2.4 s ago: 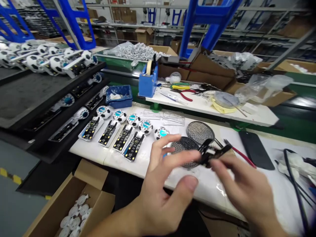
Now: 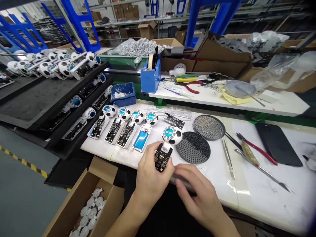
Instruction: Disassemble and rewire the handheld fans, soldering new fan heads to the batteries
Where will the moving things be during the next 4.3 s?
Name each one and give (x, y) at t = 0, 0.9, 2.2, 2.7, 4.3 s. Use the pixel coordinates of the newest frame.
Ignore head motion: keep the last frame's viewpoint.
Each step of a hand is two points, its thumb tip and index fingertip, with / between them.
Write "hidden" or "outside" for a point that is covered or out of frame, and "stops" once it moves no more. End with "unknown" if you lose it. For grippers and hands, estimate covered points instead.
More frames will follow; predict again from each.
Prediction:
soccer-ball handheld fan: (166, 147) (164, 157) stops
black circuit board: (162, 158) (156, 163) (153, 158) stops
left hand: (167, 158)/(163, 145) (160, 163)/(161, 148) (155, 156)/(158, 149) (156, 155)/(158, 150) (157, 155)/(158, 147)
right hand: (178, 182)/(172, 174) (168, 170)/(165, 163) (163, 157)/(162, 158) (164, 156)/(162, 160) unknown

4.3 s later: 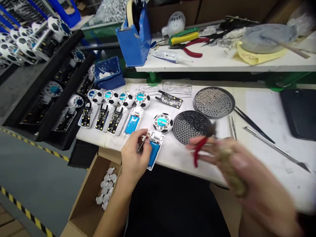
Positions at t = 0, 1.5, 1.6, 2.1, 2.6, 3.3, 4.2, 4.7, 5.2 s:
soccer-ball handheld fan: (120, 113) (120, 113) (120, 113) (120, 113) (120, 113) (120, 113) (122, 109) (109, 103) hidden
black circuit board: (142, 143) (152, 141) (152, 141) (155, 136) (147, 131) (167, 91) (173, 97) stops
black circuit board: (116, 119) (116, 119) (116, 119) (116, 119) (116, 119) (116, 119) (118, 115) (105, 112) hidden
cutters with red and taped handles: hidden (167, 158) (168, 158) (170, 152) (170, 150) (177, 158) (182, 156) (164, 113) (160, 114)
left hand: (147, 139)/(148, 131) (157, 146)/(157, 129) (158, 145)/(158, 128) (162, 140)/(160, 125) (148, 138)/(152, 122) (170, 95)/(168, 97) (124, 119)/(117, 104) (113, 114)/(105, 100) unknown

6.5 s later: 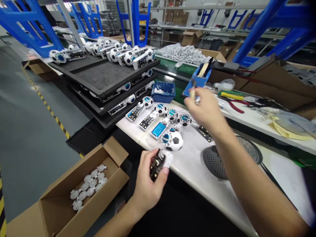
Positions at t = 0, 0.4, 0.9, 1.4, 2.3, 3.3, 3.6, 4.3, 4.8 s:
soccer-ball handheld fan: (165, 153) (192, 152) (195, 153) (201, 155) (203, 157) stops
black circuit board: (157, 165) (188, 158) (189, 152) (193, 153) (194, 158) (197, 153) stops
cutters with red and taped handles: (196, 95) (242, 138) (204, 177) (207, 178) (207, 180) (208, 176) stops
left hand: (164, 166)/(160, 150) (190, 160)/(189, 145) (188, 156)/(191, 148) (193, 158)/(194, 153) (194, 160)/(196, 154) (193, 157)/(192, 142) (193, 157)/(193, 143) (193, 159)/(196, 146) (193, 159)/(196, 146)
right hand: (187, 100)/(186, 100) (240, 146)/(225, 135) (209, 177)/(199, 185) (213, 173)/(197, 178) (210, 171)/(203, 181) (211, 170)/(202, 180) (210, 169)/(200, 178) (211, 165)/(202, 176) (211, 165)/(203, 176)

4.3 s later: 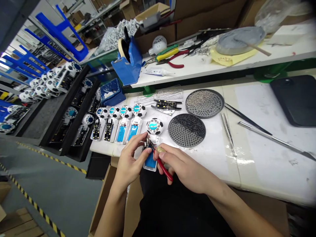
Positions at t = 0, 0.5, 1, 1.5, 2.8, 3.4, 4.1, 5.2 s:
black circuit board: (147, 144) (147, 144) (143, 141) (136, 143) (145, 145) (146, 145) (136, 149) (174, 102)
cutters with red and taped handles: (161, 159) (161, 158) (161, 158) (161, 160) (157, 160) (159, 158) (159, 159) (169, 162)
left hand: (149, 148)/(148, 133) (150, 148)/(148, 134) (147, 145)/(146, 132) (141, 141)/(143, 136) (147, 152)/(144, 136) (148, 151)/(145, 135) (127, 144)/(136, 133) (160, 112)/(170, 102)
right hand: (157, 149)/(157, 163) (158, 149)/(158, 162) (157, 150)/(158, 162) (160, 154)/(158, 164) (153, 153)/(157, 168) (153, 153)/(160, 167) (157, 152)/(157, 164) (169, 173)/(165, 168)

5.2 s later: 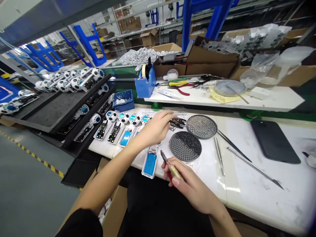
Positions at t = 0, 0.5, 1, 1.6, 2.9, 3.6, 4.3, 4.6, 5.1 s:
soccer-ball handheld fan: (152, 154) (153, 139) (152, 136) stops
soccer-ball handheld fan: (118, 128) (118, 128) (118, 126) (110, 139) stops
black circuit board: (115, 132) (115, 132) (114, 130) (102, 142) (102, 147) (102, 144) stops
cutters with red and taped handles: (171, 169) (178, 164) (166, 167) (106, 153) (107, 154) (108, 151) (107, 149) (109, 148) (111, 148)
left hand: (167, 126)/(176, 120) (152, 165)/(159, 148) (116, 131)/(116, 124) (105, 143)/(110, 138) (106, 146)/(109, 141) (105, 143)/(108, 139) (104, 143)/(107, 134) (105, 143)/(108, 134) (107, 141)/(109, 133)
right hand: (171, 178)/(165, 175) (184, 169)/(174, 167) (171, 175)/(162, 173) (109, 144)/(105, 151) (107, 146)/(106, 154) (108, 143)/(107, 153) (105, 143)/(104, 151) (108, 143)/(106, 152) (109, 142)/(108, 151)

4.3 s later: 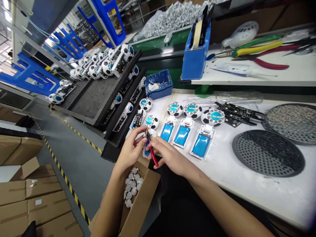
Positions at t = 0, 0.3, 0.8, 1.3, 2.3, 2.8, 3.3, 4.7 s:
soccer-ball handheld fan: (150, 134) (150, 134) (150, 134) (150, 134) (149, 127) stops
black circuit board: (141, 138) (142, 137) (142, 137) (139, 135) (136, 137) (126, 133) (264, 102) (235, 110)
cutters with red and taped handles: (153, 147) (154, 146) (156, 145) (152, 149) (153, 143) (150, 137) (233, 183) (142, 149)
left hand: (147, 139)/(147, 128) (148, 139)/(148, 128) (150, 136)/(149, 126) (145, 135)/(144, 124) (140, 134)/(140, 124) (134, 129)/(134, 128) (262, 104)/(262, 107) (137, 123)/(138, 108)
right hand: (151, 140)/(149, 149) (153, 140)/(151, 149) (154, 139)/(153, 149) (151, 141)/(149, 150) (151, 136)/(149, 145) (146, 131)/(146, 136) (226, 197)/(215, 184) (143, 153)/(138, 147)

